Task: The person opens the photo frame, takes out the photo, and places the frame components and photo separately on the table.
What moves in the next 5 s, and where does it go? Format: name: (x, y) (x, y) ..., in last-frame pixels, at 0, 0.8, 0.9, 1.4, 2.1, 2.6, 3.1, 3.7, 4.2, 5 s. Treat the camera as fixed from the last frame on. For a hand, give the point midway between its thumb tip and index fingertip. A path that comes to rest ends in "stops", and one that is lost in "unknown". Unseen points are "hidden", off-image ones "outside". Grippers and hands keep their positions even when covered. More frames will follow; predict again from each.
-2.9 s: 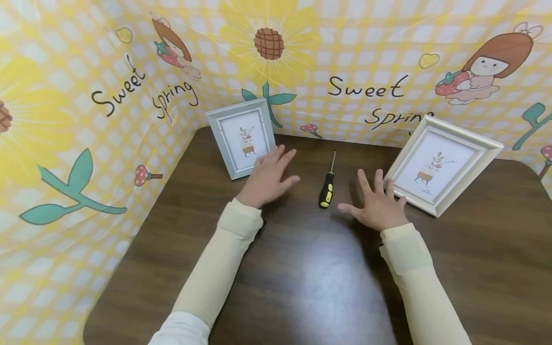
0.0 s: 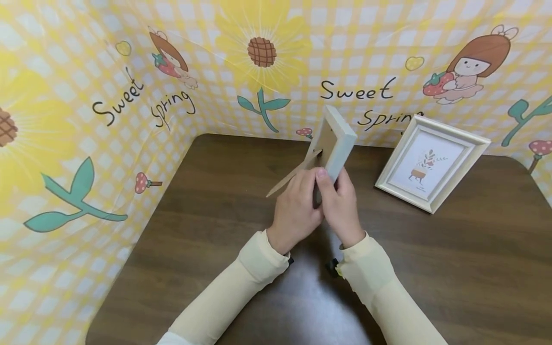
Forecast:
gray-blue photo frame: (328, 153) (331, 173) (329, 175) (323, 182) (293, 212) (288, 222) (291, 224) (305, 227) stops
left hand: (314, 184) (289, 183) (296, 180) (302, 196) (264, 176) (261, 186) (262, 193) (278, 200) (285, 203) (286, 208)
right hand: (310, 169) (337, 167) (336, 168) (319, 182) (295, 208) (297, 220) (306, 223) (324, 226) stops

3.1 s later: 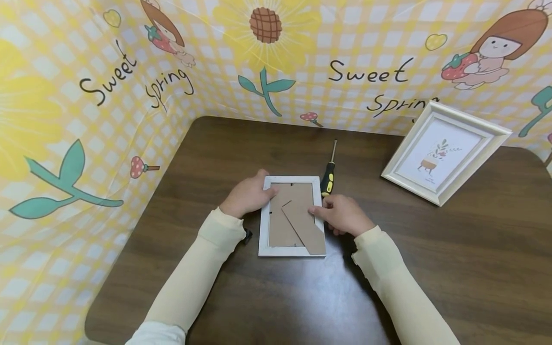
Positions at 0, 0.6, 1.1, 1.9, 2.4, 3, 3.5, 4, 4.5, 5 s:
gray-blue photo frame: (292, 215) (308, 218) (308, 218) (310, 216) stops
black and yellow screwdriver: (330, 170) (330, 170) (330, 170) (330, 170) (330, 170) (330, 170) (330, 170) (359, 165) (364, 169) (354, 167)
left hand: (263, 181) (279, 189) (287, 193) (288, 198) (289, 200) (302, 216) (300, 215) (297, 215) (292, 205) (288, 187)
right hand: (308, 214) (327, 217) (330, 217) (330, 216) (326, 215) (327, 214) (336, 202) (353, 181) (368, 181) (358, 177)

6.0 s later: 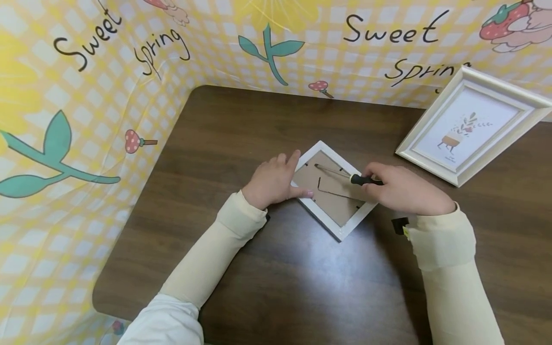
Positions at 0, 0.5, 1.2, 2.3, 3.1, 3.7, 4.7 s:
black and yellow screwdriver: (357, 179) (356, 187) (356, 188) (355, 188) (349, 183) (342, 177) (315, 171)
right hand: (353, 185) (354, 191) (353, 192) (352, 193) (344, 187) (337, 182) (320, 169)

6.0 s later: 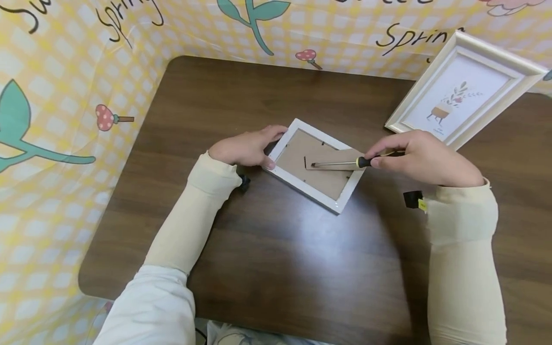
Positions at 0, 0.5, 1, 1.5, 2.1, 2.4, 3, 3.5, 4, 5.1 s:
gray-blue photo frame: (316, 164) (313, 170) (323, 164) (327, 169) (327, 170) (326, 170) (327, 170) (326, 171) hidden (325, 170)
black and yellow screwdriver: (362, 162) (350, 166) (355, 162) (357, 163) (356, 167) (355, 166) (344, 160) (334, 158) (326, 159) (348, 159)
left hand: (273, 147) (274, 138) (286, 149) (295, 160) unknown
right hand: (359, 161) (346, 165) (353, 162) (354, 162) (350, 168) (350, 166) (338, 160) (327, 156) (319, 155) (343, 158)

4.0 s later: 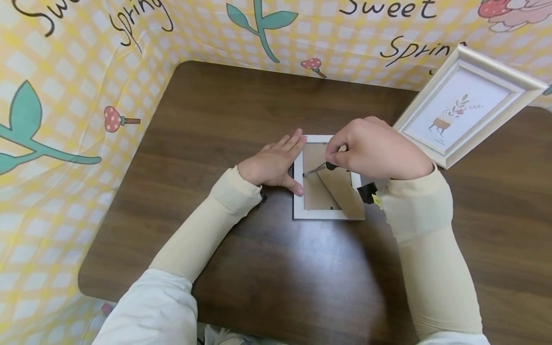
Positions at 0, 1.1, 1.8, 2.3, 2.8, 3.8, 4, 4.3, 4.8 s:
black and yellow screwdriver: (330, 165) (352, 165) (391, 154) (399, 140) (386, 154) (348, 154) (351, 156) (355, 157) (358, 161)
right hand: (324, 161) (347, 164) (395, 152) (409, 122) (392, 114) (342, 113) (349, 117) (352, 117) (361, 124)

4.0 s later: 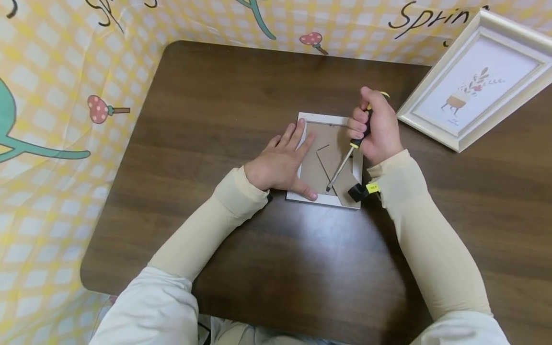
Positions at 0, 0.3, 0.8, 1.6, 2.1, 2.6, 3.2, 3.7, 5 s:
black and yellow screwdriver: (355, 143) (360, 144) (363, 148) (344, 160) (349, 171) (352, 156) (350, 171) (387, 154) (403, 126)
left hand: (307, 164) (307, 164) (307, 165) (308, 166) (307, 167) (309, 166) (308, 166) (310, 166) (285, 138)
right hand: (353, 100) (357, 100) (367, 107) (328, 123) (327, 157) (348, 110) (318, 159) (386, 113) (397, 93)

